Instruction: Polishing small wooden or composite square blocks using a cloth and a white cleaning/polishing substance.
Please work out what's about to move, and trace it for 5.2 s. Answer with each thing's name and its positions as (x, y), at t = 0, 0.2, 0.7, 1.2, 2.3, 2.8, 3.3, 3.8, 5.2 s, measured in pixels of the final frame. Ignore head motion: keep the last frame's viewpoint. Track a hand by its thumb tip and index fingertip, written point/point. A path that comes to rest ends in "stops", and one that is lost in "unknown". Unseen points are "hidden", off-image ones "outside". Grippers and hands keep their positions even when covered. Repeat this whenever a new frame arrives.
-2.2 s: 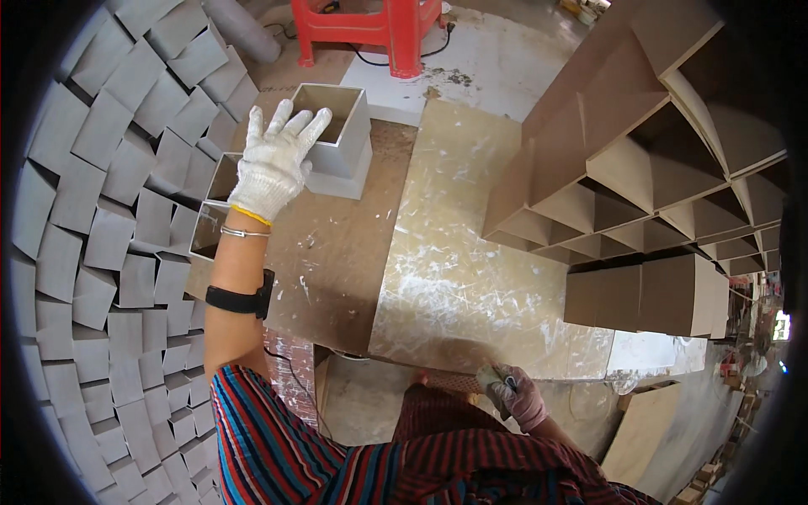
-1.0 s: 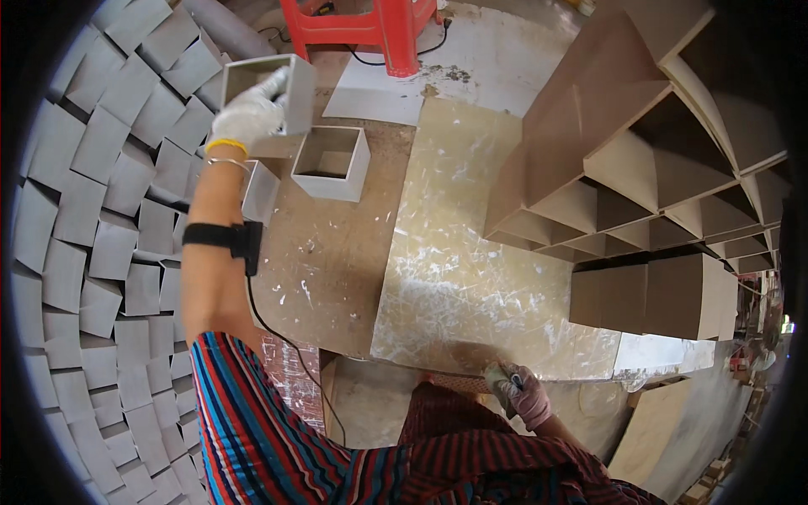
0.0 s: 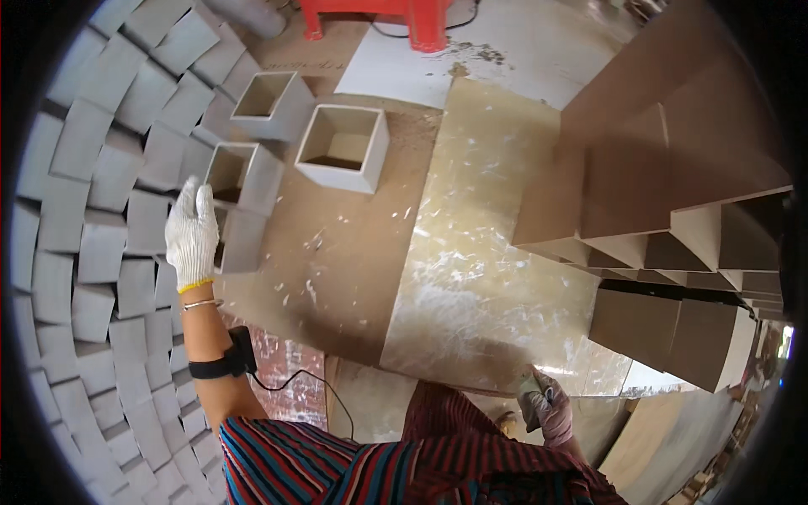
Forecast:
white open square box: (343, 148) (343, 148) (343, 148) (343, 148) (253, 305) (263, 253) (214, 288) (222, 277) (227, 286)
white open square box: (237, 240) (237, 240) (234, 239) (248, 223) stops
folded green cloth: (530, 399) (525, 397) (534, 406) (528, 410) (504, 402) (503, 398) stops
left hand: (207, 184)/(196, 175) (204, 221)/(206, 213) (226, 229)/(228, 223) (317, 144)/(320, 129) (223, 309)/(241, 301) (243, 258)/(250, 249) (218, 277)/(217, 273) (223, 256)/(215, 259) (238, 214)/(226, 191)
right hand: (532, 394)/(533, 375) (529, 394)/(529, 373) (538, 401)/(539, 382) (530, 407)/(531, 387) (508, 402)/(507, 380) (506, 398)/(509, 378) stops

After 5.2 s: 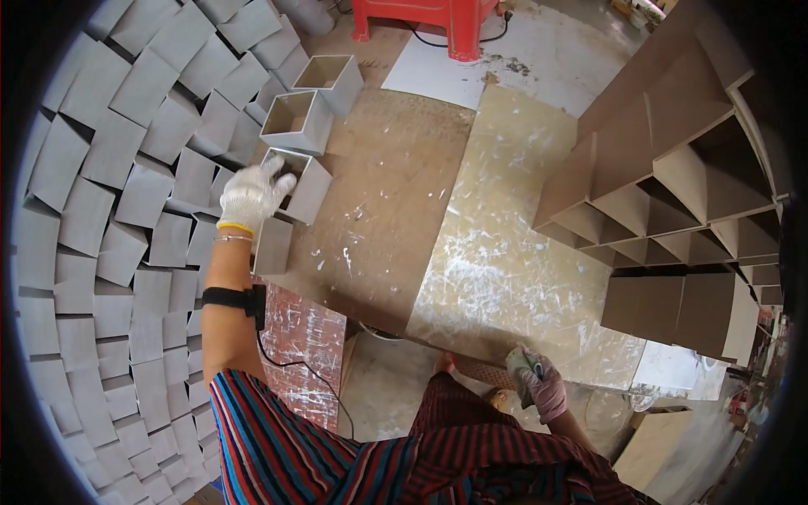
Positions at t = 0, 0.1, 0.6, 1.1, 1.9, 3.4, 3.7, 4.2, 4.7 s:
brown fibreboard box: (716, 316) (716, 316) (716, 316) (716, 316) (716, 316) (732, 310) (675, 402) (614, 413) (650, 384)
folded green cloth: (521, 372) (521, 374) (522, 375) (534, 376) (557, 389) (632, 460) (676, 389) (687, 360) (687, 360)
yellowish triangular applicator pad: hidden hidden hidden hidden hidden (693, 313) (693, 313) (687, 283) (714, 366)
left hand: (290, 177)/(278, 158) (297, 151)/(285, 129) (320, 130)/(299, 109) (261, 214)/(235, 187) (275, 236)/(252, 211) (734, 320)/(730, 287) (652, 429)/(657, 408) (605, 434)/(605, 421) (647, 387)/(644, 374)
right hand: (523, 372)/(525, 354) (522, 373)/(524, 356) (522, 375)/(525, 360) (540, 372)/(541, 354) (560, 384)/(567, 364) (642, 453)/(640, 442) (675, 388)/(682, 378) (663, 288)/(664, 268) (696, 362)/(697, 349)

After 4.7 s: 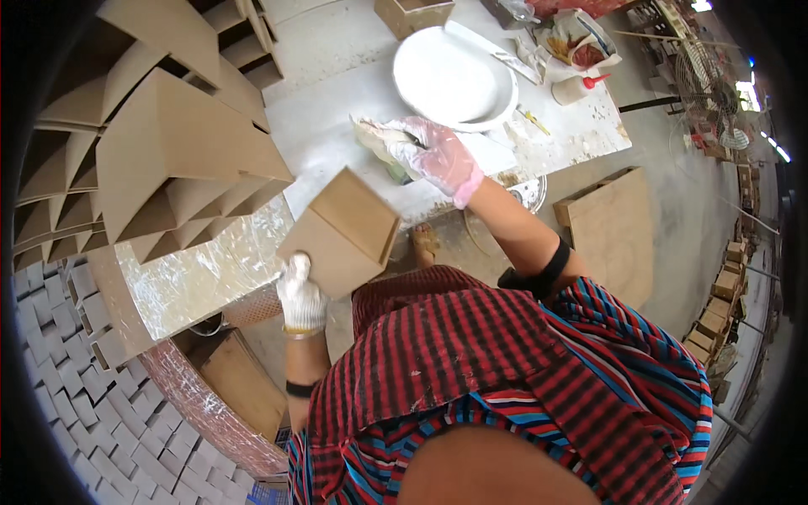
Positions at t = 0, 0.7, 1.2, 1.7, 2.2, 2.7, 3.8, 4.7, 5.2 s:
brown fibreboard box: (341, 234) (342, 214) (335, 218) (347, 218) (346, 214) (341, 213) (348, 210) (352, 201) (353, 199)
yellowish triangular applicator pad: (376, 139) (320, 198) (318, 223) (343, 184) (314, 190) (321, 234) (343, 245) (378, 200) (364, 188)
left hand: (297, 256)/(300, 238) (309, 232)/(306, 217) (308, 243)/(302, 223) (311, 234)/(301, 214) (313, 235)/(303, 214) (313, 237)/(305, 216) (309, 230)/(307, 209) (309, 221)/(302, 204) (310, 219)/(303, 203)
right hand: (393, 150)/(383, 131) (326, 208)/(317, 202) (339, 233)/(319, 224) (351, 175)/(341, 169) (322, 192)/(302, 186) (340, 221)/(319, 217) (372, 237)/(349, 237) (385, 191)/(383, 186) (368, 194)/(369, 186)

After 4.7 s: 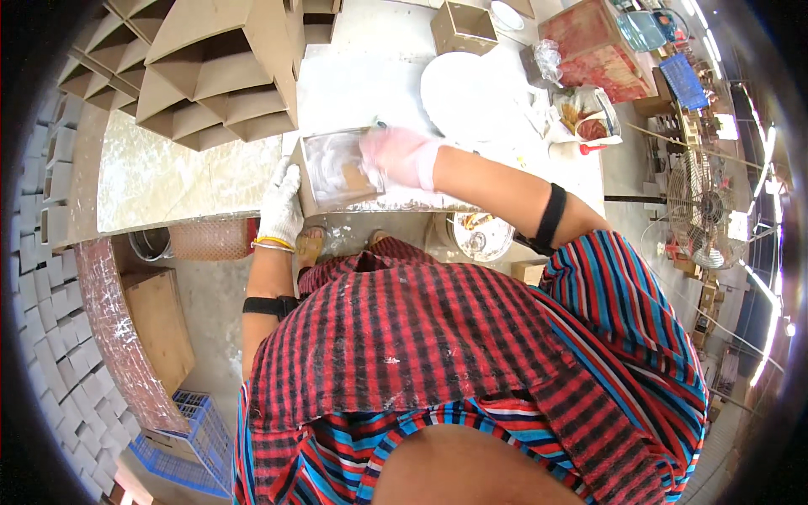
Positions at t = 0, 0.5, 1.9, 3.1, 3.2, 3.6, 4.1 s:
brown fibreboard box: (338, 170) (341, 169) (338, 171) (337, 172) (337, 173) (334, 176) (338, 147)
yellowish triangular applicator pad: (372, 158) (368, 140) (370, 173) (341, 111) (331, 111) (344, 106) (409, 94)
left hand: (296, 168)/(295, 154) (298, 167)/(295, 154) (296, 163)/(301, 152) (296, 165)/(299, 153) (296, 165)/(299, 153) (293, 171)/(300, 158) (355, 181)/(361, 153)
right hand: (377, 164)/(376, 160) (362, 159)/(365, 154) (381, 182)/(372, 181) (364, 123)/(349, 107) (352, 121)/(336, 105) (358, 119)/(348, 97) (409, 95)/(414, 89)

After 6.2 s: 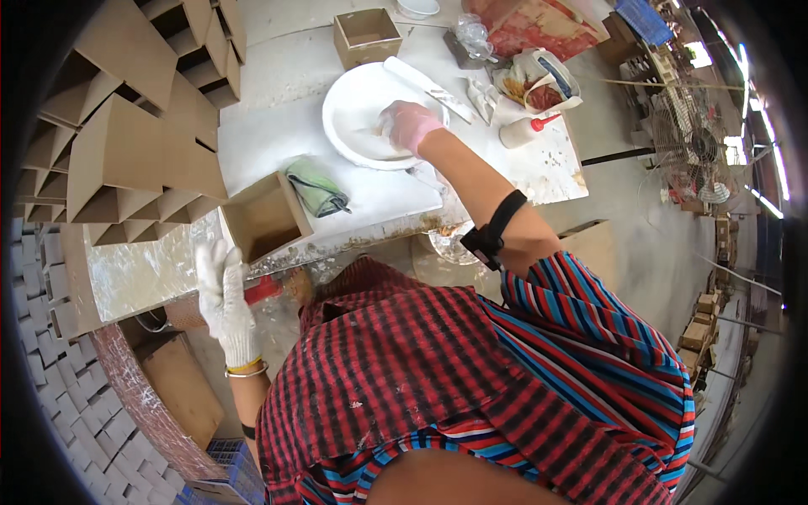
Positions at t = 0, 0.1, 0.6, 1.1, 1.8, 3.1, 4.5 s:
yellowish triangular applicator pad: (375, 129) (371, 132) (390, 135) (371, 127) (265, 175) (264, 234) (285, 175)
left hand: (229, 268)/(204, 245) (221, 286)/(197, 266) (219, 291)/(195, 275) (260, 272)/(217, 251) (280, 247)/(237, 221) (278, 255)/(241, 226) (288, 248)/(277, 215)
right hand: (393, 134)/(384, 118) (392, 136)/(380, 123) (391, 131)/(384, 120) (377, 114)/(354, 110) (272, 175)/(262, 171) (272, 241)/(257, 245) (286, 181)/(284, 168)

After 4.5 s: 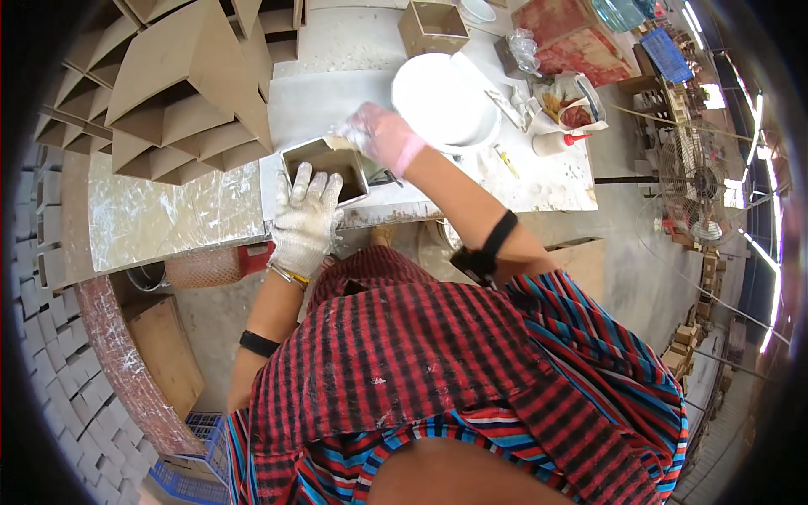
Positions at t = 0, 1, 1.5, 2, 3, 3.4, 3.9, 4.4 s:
brown fibreboard box: (326, 173) (327, 173) (327, 172) (325, 170) (317, 185) (324, 178) (330, 195) (314, 166)
folded green cloth: (380, 173) (380, 173) (380, 173) (370, 160) (333, 151) (322, 188) (347, 151) (453, 103)
yellowish triangular applicator pad: (346, 136) (344, 120) (347, 112) (355, 95) stops
left hand: (333, 210)/(327, 175) (343, 212)/(333, 180) (345, 211)/(334, 180) (341, 212)/(342, 184) (341, 225)/(338, 207) (334, 206)/(333, 172) (337, 219)/(334, 176) (337, 213)/(325, 194)
right hand: (347, 143)/(346, 130) (343, 124)/(334, 123) (357, 115)/(340, 106) (356, 150)/(352, 127) (343, 165)/(329, 131) (336, 184)/(307, 148) (345, 168)/(319, 135) (446, 114)/(458, 88)

